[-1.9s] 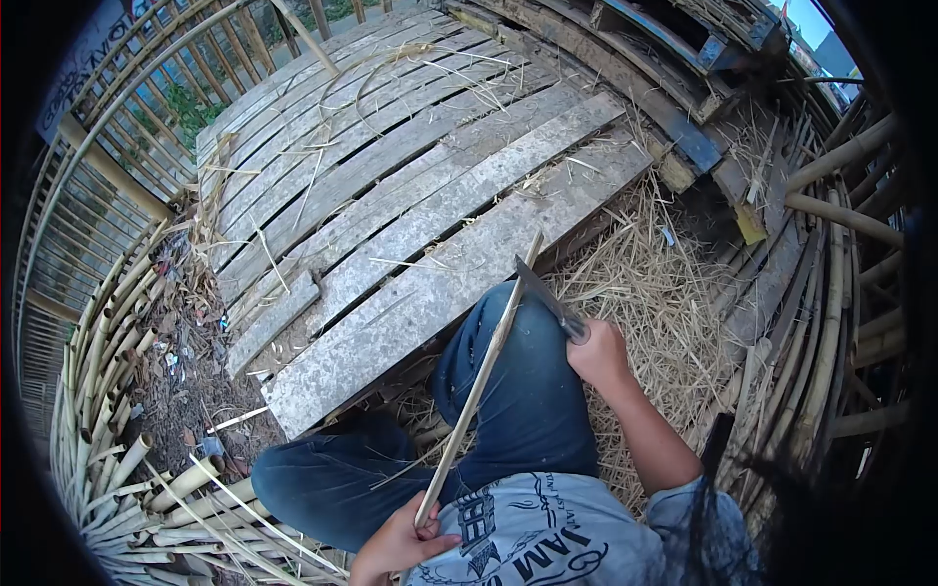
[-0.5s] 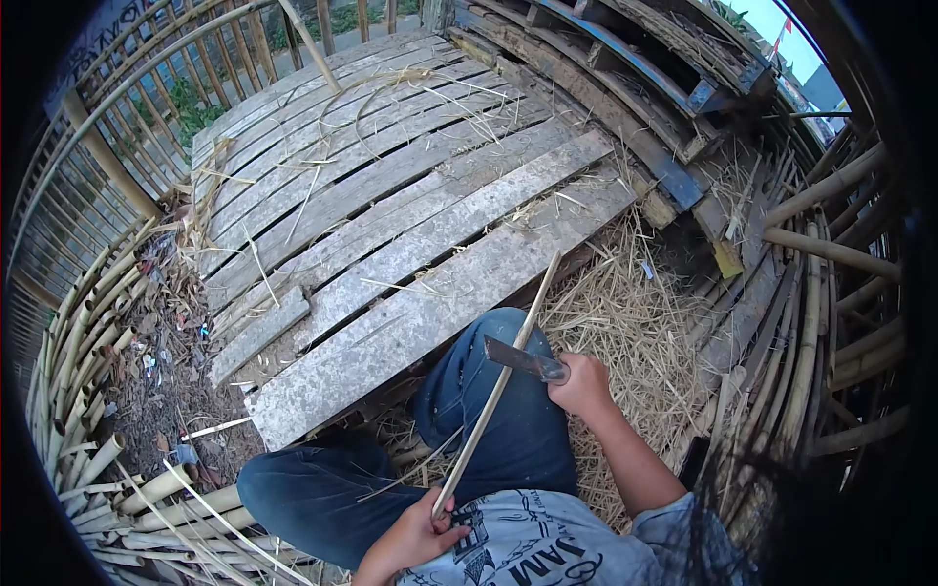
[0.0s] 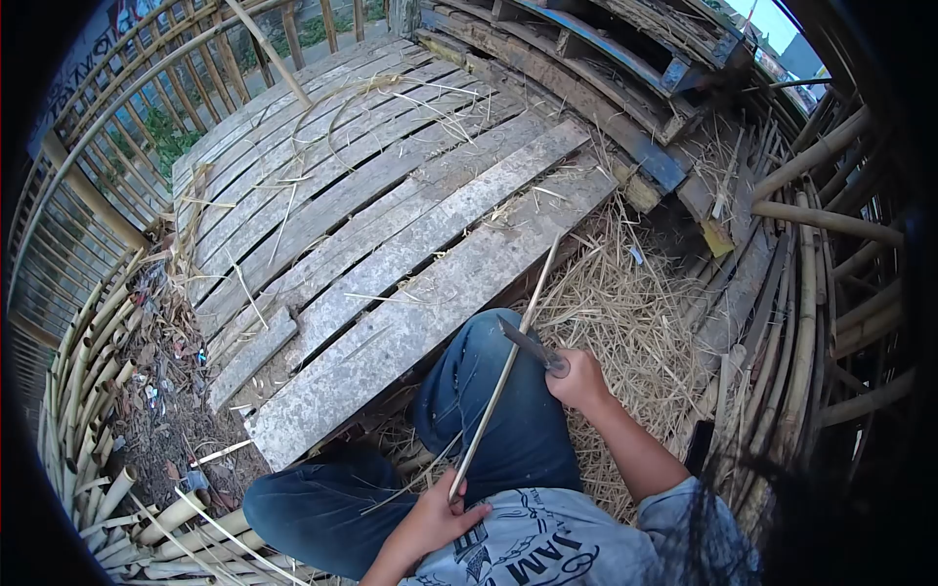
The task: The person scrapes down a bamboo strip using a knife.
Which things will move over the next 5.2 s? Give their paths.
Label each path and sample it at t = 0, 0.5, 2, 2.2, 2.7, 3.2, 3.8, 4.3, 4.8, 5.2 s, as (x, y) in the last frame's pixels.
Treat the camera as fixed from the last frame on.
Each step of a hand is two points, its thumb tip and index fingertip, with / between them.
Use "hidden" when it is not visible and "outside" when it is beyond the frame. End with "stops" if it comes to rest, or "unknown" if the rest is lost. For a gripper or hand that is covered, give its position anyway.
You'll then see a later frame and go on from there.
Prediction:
broad-bladed metal knife: (545, 356) (522, 391) (563, 313) (551, 340) (539, 359) (541, 332) (538, 315) (598, 276) (575, 312) (625, 290)
left hand: (490, 506)/(464, 497) (488, 500)/(463, 486) (491, 512)/(473, 497) (486, 519)/(464, 504) (480, 517)/(458, 503) (473, 520)/(452, 511) (466, 520)/(449, 517) (465, 513)/(454, 507) (455, 515)/(451, 497) (450, 507)/(445, 502)
right hand: (553, 365)/(558, 369) (558, 377)/(565, 374) (567, 346)/(572, 342) (570, 354)/(575, 349) (564, 349)/(569, 345) (573, 328)/(579, 327) (568, 307)/(573, 304) (579, 313)/(593, 321) (606, 307)/(610, 307) (616, 316)/(625, 326)

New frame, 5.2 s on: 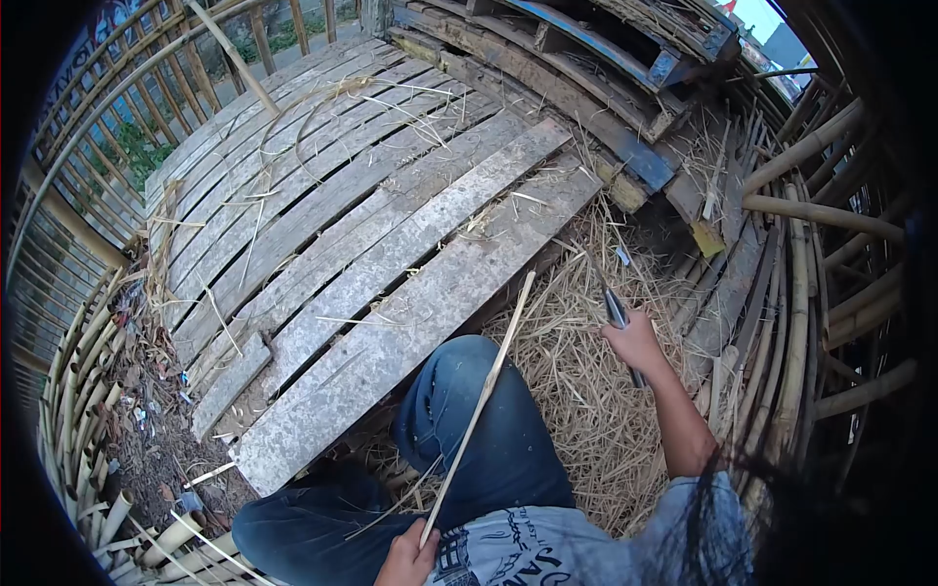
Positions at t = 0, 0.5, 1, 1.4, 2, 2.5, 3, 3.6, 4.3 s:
long pale bamboo strip: (484, 400) (507, 369) (504, 366) (505, 360) (502, 374) (511, 359) (510, 358) (499, 365) (487, 361)
broad-bladed metal knife: (613, 305) (517, 408) (518, 402) (502, 428) (585, 294) (513, 400) (522, 422) (538, 363) (513, 378)
left hand: (435, 537)/(430, 532) (449, 478)/(434, 470) (459, 482)/(442, 473) (460, 480)/(444, 469) (456, 494)/(442, 484) (465, 484)/(449, 472) (459, 487)/(443, 475) (458, 491)/(443, 486) (461, 482)/(447, 480)
right hand: (603, 333)/(613, 342) (537, 415)/(548, 414) (534, 409)/(547, 406) (534, 424)/(543, 416) (595, 322)/(603, 324) (545, 390)/(554, 386) (552, 396)/(559, 383) (562, 351)/(569, 340) (543, 361)/(553, 352)

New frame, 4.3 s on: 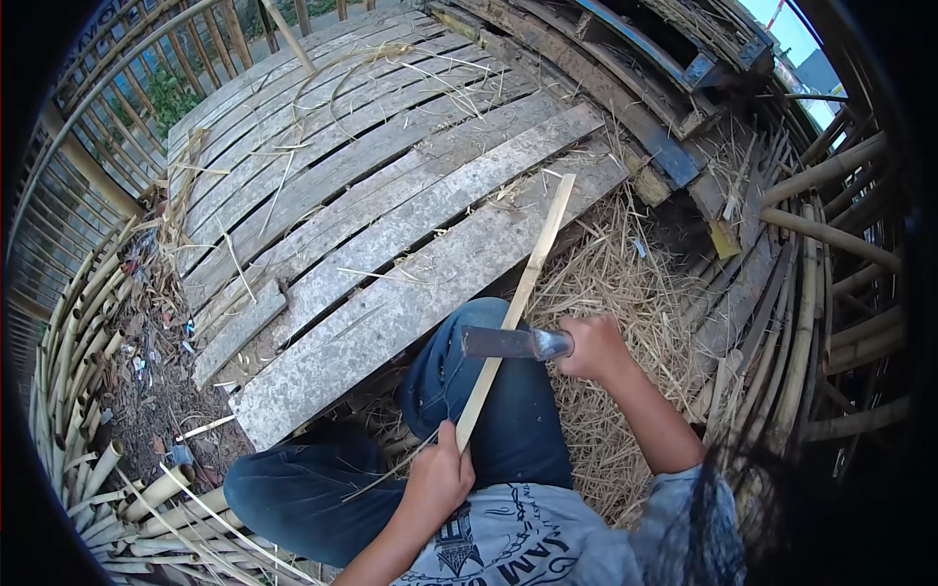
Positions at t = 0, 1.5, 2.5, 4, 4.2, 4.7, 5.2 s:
long pale bamboo strip: (510, 322) (530, 360) (513, 376) (515, 349) (517, 347) (502, 376) (477, 416)
broad-bladed metal knife: (532, 344) (586, 318) (623, 273) (506, 401) (511, 398) (506, 410) (511, 399)
left hand: (471, 445)/(457, 441) (457, 471)/(449, 468) (444, 493)/(436, 491) (480, 439)/(477, 467) (481, 437)/(477, 456) (465, 458)/(461, 462) (443, 504)/(442, 509)
right hand: (563, 330)/(574, 322) (575, 331)/(582, 349) (621, 296)/(638, 313) (512, 426)/(546, 415) (511, 425)/(544, 413) (500, 439)/(540, 413) (508, 426)/(542, 410)

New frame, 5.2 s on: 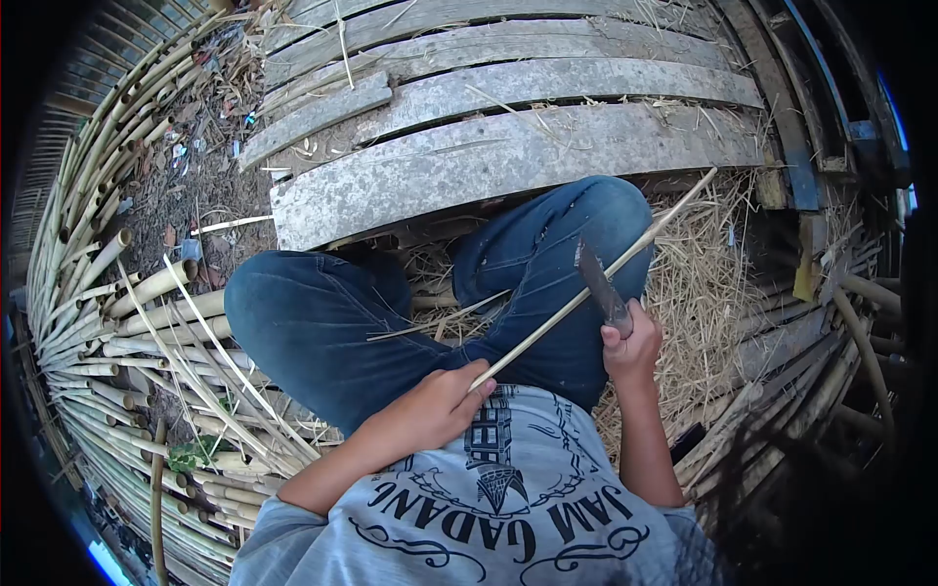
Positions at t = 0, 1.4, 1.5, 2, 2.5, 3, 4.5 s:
long pale bamboo strip: (579, 299) (566, 302) (562, 288) (568, 274) (648, 247) (643, 246) (627, 237)
broad-bladed metal knife: (608, 299) (628, 301) (617, 294) (601, 301) (625, 288) (626, 283) (620, 269)
left hand: (495, 386)/(486, 391) (453, 412)/(448, 423) (450, 409)/(446, 422) (456, 392)/(441, 412) (563, 323)/(544, 331) (570, 332)/(562, 348) (558, 325)/(541, 348)
right hand: (603, 326)/(624, 327) (621, 320)/(649, 322) (610, 328)/(641, 327) (609, 320)/(634, 314) (612, 314)/(641, 313) (619, 307)/(641, 310) (618, 297)/(641, 306)

